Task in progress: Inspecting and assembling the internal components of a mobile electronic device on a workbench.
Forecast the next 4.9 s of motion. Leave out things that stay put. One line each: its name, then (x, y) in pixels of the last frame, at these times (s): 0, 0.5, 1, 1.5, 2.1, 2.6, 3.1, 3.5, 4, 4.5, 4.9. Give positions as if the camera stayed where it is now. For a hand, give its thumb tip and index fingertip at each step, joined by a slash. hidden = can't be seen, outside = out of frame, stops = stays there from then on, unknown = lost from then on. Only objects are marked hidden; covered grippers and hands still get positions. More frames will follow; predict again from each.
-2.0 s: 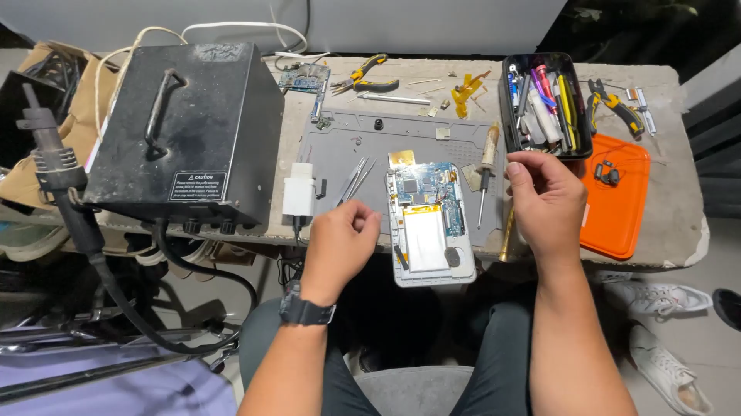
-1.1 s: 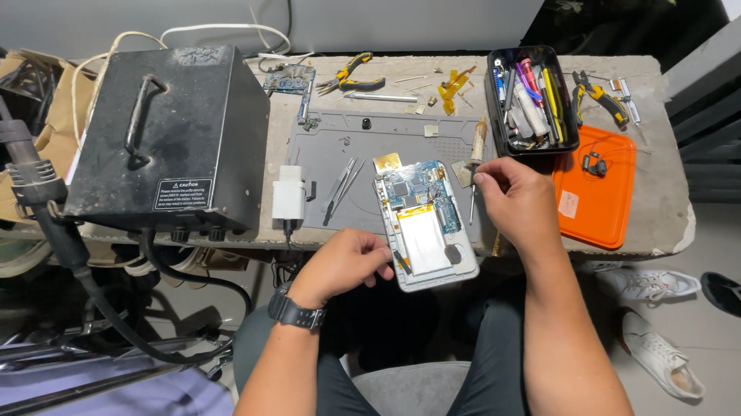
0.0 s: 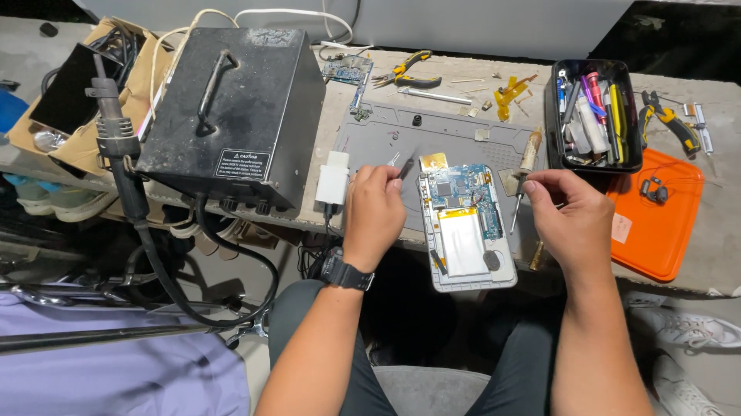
gold precision screwdriver: (537, 254) (537, 254) (537, 254) (537, 254) (537, 254) (537, 254) (537, 254) (561, 220) (590, 226) stops
left hand: (393, 185)/(398, 178) (389, 177)/(393, 191) (395, 184)/(397, 193) (395, 183)/(398, 195) (396, 180)/(401, 188) stops
right hand: (532, 184)/(530, 180) (536, 187)/(535, 183) (533, 189)/(530, 183) (531, 191)/(527, 185) (527, 189)/(525, 181) (507, 210)/(498, 205) (548, 270)/(546, 268) (537, 233)/(540, 223) (517, 204)/(525, 197) (545, 202)/(550, 193) (546, 191)/(553, 186)

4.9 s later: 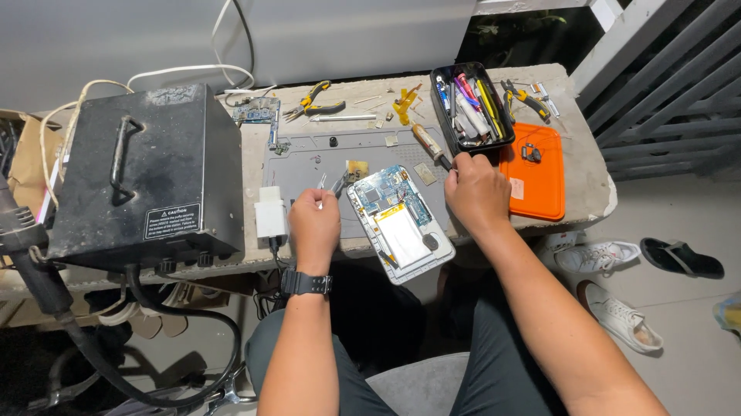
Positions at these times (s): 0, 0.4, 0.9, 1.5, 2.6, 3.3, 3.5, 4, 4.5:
opened white tablet chassis with battery: (399, 224) (399, 224) (399, 224) (399, 223) (408, 211) (394, 212) (391, 209) (392, 215) (399, 216)
blue tablet circuit board: (383, 191) (383, 191) (383, 191) (382, 192) (381, 188) (362, 201) (358, 200) (365, 195) (386, 193)
metal tweezers: (336, 187) (336, 187) (337, 187) (333, 190) (324, 180) (321, 177) (322, 176) (345, 164) (378, 120)
small square metal shield plate: (358, 169) (358, 169) (358, 170) (355, 169) (343, 161) (340, 161) (342, 161) (366, 145) (384, 115)
left hand: (328, 197)/(334, 204) (328, 198)/(334, 204) (327, 197)/(334, 203) (324, 195)/(332, 203) (316, 188)/(324, 196) (309, 196)/(319, 199) (311, 195)/(321, 199) (337, 173)/(343, 180) (372, 132)/(367, 138)
right hand: (455, 175)/(459, 170) (442, 175)/(445, 170) (440, 187)/(441, 185) (430, 267)/(432, 275) (452, 243)/(453, 246) (446, 232)/(452, 218) (443, 226)/(448, 211) (437, 234)/(445, 214) (433, 239)/(442, 210)

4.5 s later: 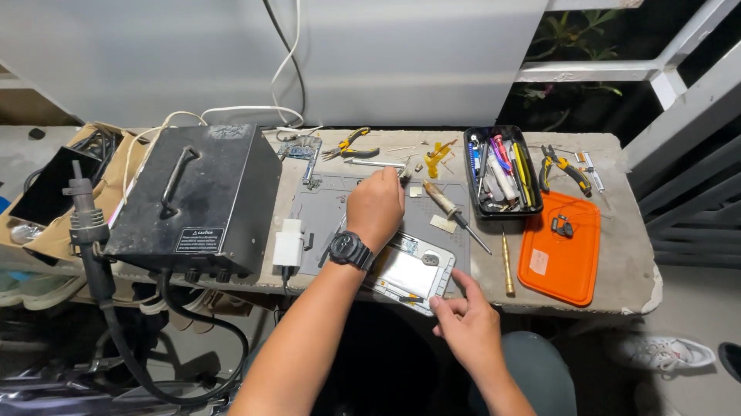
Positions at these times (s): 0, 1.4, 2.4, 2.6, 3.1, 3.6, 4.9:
blue tablet circuit board: (399, 244) (368, 258) stops
metal tweezers: (403, 173) (315, 262) (355, 258) (355, 252) (324, 240) (375, 305) (405, 295)
left hand: (396, 183)/(390, 188) (316, 265)/(319, 265) (354, 262)/(355, 261) (351, 254)/(353, 252) (310, 249)/(315, 244) (361, 306)/(358, 303) (325, 282)/(333, 278)
right hand: (436, 300)/(453, 271) (451, 284)/(456, 273) (446, 299)/(445, 284) (448, 300)/(446, 286) (443, 293)/(440, 287) (394, 310)/(393, 293) (388, 296)/(392, 286)

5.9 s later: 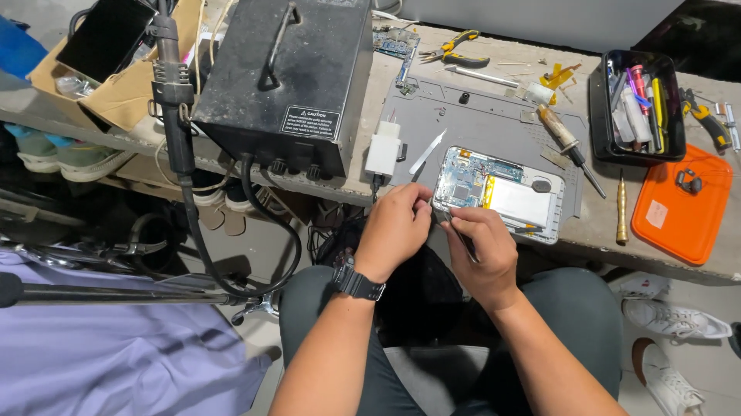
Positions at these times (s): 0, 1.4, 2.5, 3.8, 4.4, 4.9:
metal tweezers: (460, 236) (460, 220) (528, 225) (530, 230) (527, 243) (551, 213)
left hand: (425, 207)/(429, 197) (436, 198)/(436, 198) stops
right hand: (445, 221)/(451, 223) (452, 220)/(448, 222) (503, 213)/(515, 216) (499, 219)/(509, 223) (501, 227)/(504, 233) (545, 216)/(544, 213)

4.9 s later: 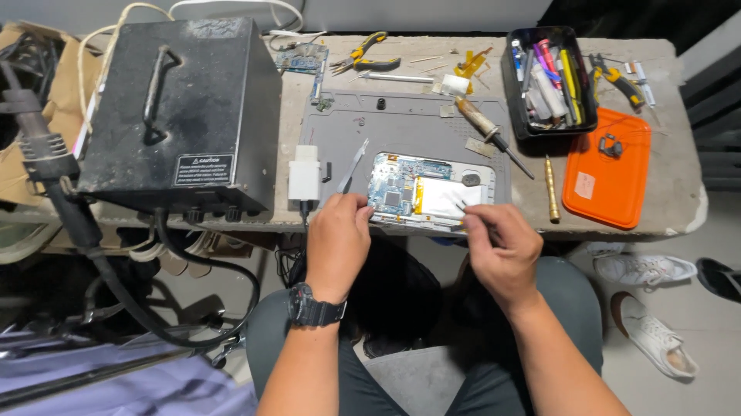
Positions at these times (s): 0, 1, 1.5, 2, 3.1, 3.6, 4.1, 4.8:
metal tweezers: (469, 211) hidden hidden hidden (518, 189) stops
thin silver blade tool: (354, 163) (354, 163) (357, 130) (423, 160) (435, 221) (425, 221) stops
right hand: (468, 213)/(466, 211) (476, 175)/(476, 169) (354, 164)/(347, 175) (421, 160)/(414, 148) (442, 225)/(437, 221) (434, 228)/(431, 227) (428, 232)/(426, 229) (432, 225)/(427, 221)

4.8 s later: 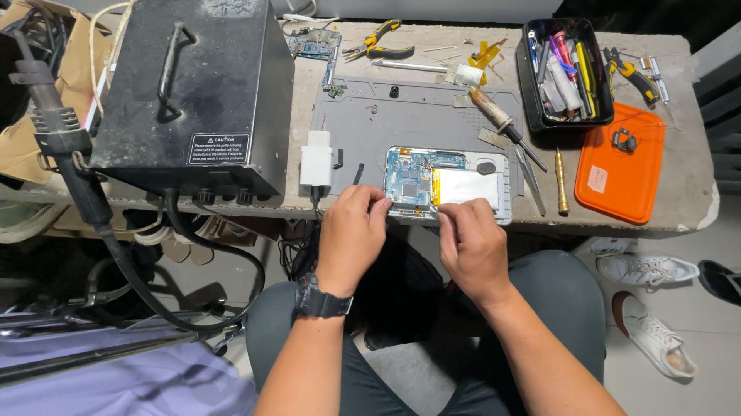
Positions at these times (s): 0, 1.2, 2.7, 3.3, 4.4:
blue tablet circuit board: (412, 177) (414, 172) (412, 173) (412, 173) (377, 150)
thin silver blade tool: (435, 210) (434, 213) (436, 208) (443, 207) (493, 189)
left hand: (389, 201)/(382, 199) (403, 204)/(401, 179) (405, 201)/(386, 175) (408, 196)/(379, 161) (381, 177)/(367, 156)
right hand: (444, 213)/(439, 209) (444, 214)/(441, 210) (441, 212)/(440, 207) (449, 213)/(448, 208) (505, 203)/(493, 187)

